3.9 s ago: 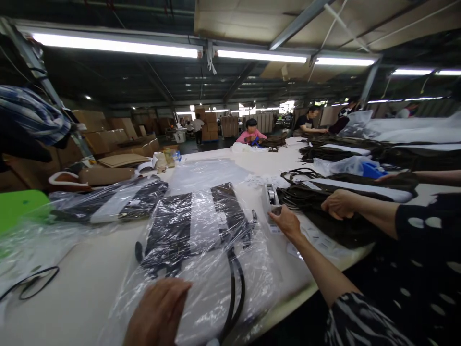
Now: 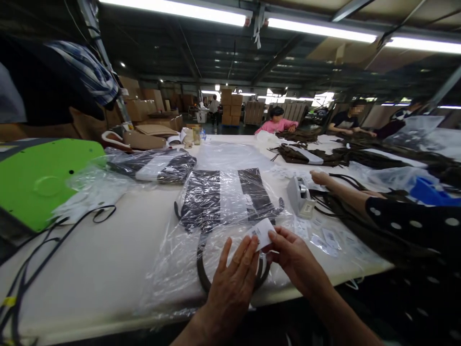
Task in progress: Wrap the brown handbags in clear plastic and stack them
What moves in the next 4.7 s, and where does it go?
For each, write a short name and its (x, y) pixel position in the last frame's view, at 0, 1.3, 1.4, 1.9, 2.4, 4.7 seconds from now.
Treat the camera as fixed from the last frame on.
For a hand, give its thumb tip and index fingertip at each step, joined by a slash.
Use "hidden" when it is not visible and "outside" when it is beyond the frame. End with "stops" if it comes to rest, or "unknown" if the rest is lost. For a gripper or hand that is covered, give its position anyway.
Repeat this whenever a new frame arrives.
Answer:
white barcode label: (261, 234) (205, 269) (206, 267) (205, 252) (202, 254) (180, 228)
left hand: (252, 271)/(260, 254) (207, 247)/(210, 240) (206, 244)/(210, 245) (205, 255)/(207, 247) (200, 253)/(199, 265) (174, 240)/(178, 230)
right hand: (271, 231)/(266, 233) (213, 267)/(204, 249) (213, 264)/(206, 251) (210, 257)/(210, 249) (209, 258)/(210, 257) (195, 185)/(197, 185)

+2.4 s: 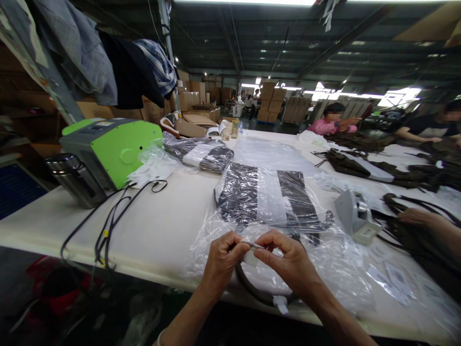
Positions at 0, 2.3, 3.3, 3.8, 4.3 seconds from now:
white barcode label: (251, 245) (225, 214) (268, 267) (267, 260) (263, 264)
left hand: (247, 244)/(244, 254) (220, 223)/(221, 214) (269, 282)/(255, 231) (262, 261)/(260, 239) (259, 257)/(256, 268)
right hand: (256, 251)/(257, 250) (238, 177)/(239, 176) (270, 271)/(266, 251) (270, 272)/(264, 258) (264, 265)/(264, 266)

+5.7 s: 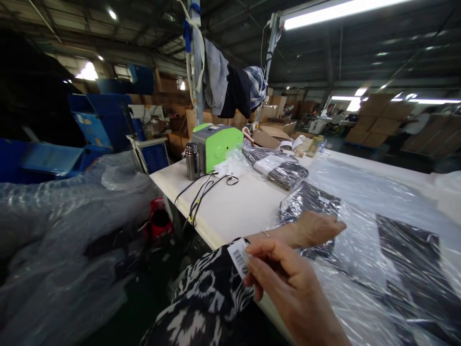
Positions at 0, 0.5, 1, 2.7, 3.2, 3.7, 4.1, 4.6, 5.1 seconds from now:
brown handbag with white paper band: (357, 240) (357, 240) (357, 240) hidden hidden (365, 249) (370, 253) (366, 254) (362, 247)
clear plastic bag: (360, 274) (360, 274) (360, 274) (390, 302) (353, 280) (361, 289) stops
white barcode label: (239, 257) (196, 254) hidden hidden hidden hidden hidden hidden hidden
left hand: (333, 227)/(336, 229) (299, 210)/(305, 211) (244, 223)/(250, 206) outside outside (285, 287)/(291, 287) (310, 331)/(316, 330) outside outside/(357, 323)
right hand: (247, 257)/(243, 256) (316, 260)/(310, 249) outside unknown

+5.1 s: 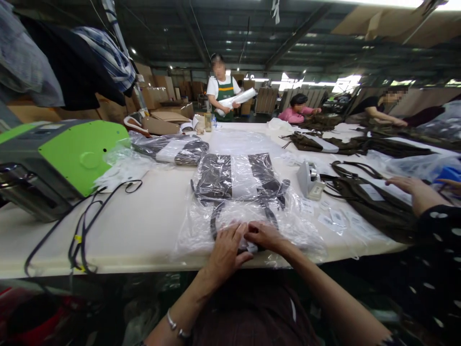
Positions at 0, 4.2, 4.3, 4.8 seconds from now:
clear plastic bag: (243, 207) (236, 198) (234, 200) (235, 202)
left hand: (247, 252)/(246, 228) (198, 171)/(196, 181) (195, 175)/(193, 185) (208, 194)/(207, 197)

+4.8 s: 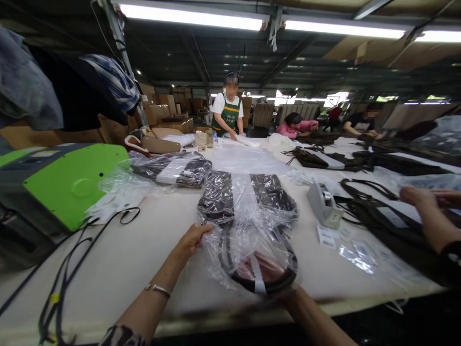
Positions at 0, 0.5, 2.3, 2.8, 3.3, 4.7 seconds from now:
clear plastic bag: (246, 235) (241, 243) hidden (259, 251) (261, 251) (253, 254)
left hand: (216, 227)/(214, 229) (197, 273)/(193, 277) unknown
right hand: (256, 265)/(256, 275) (280, 266)/(284, 241) unknown

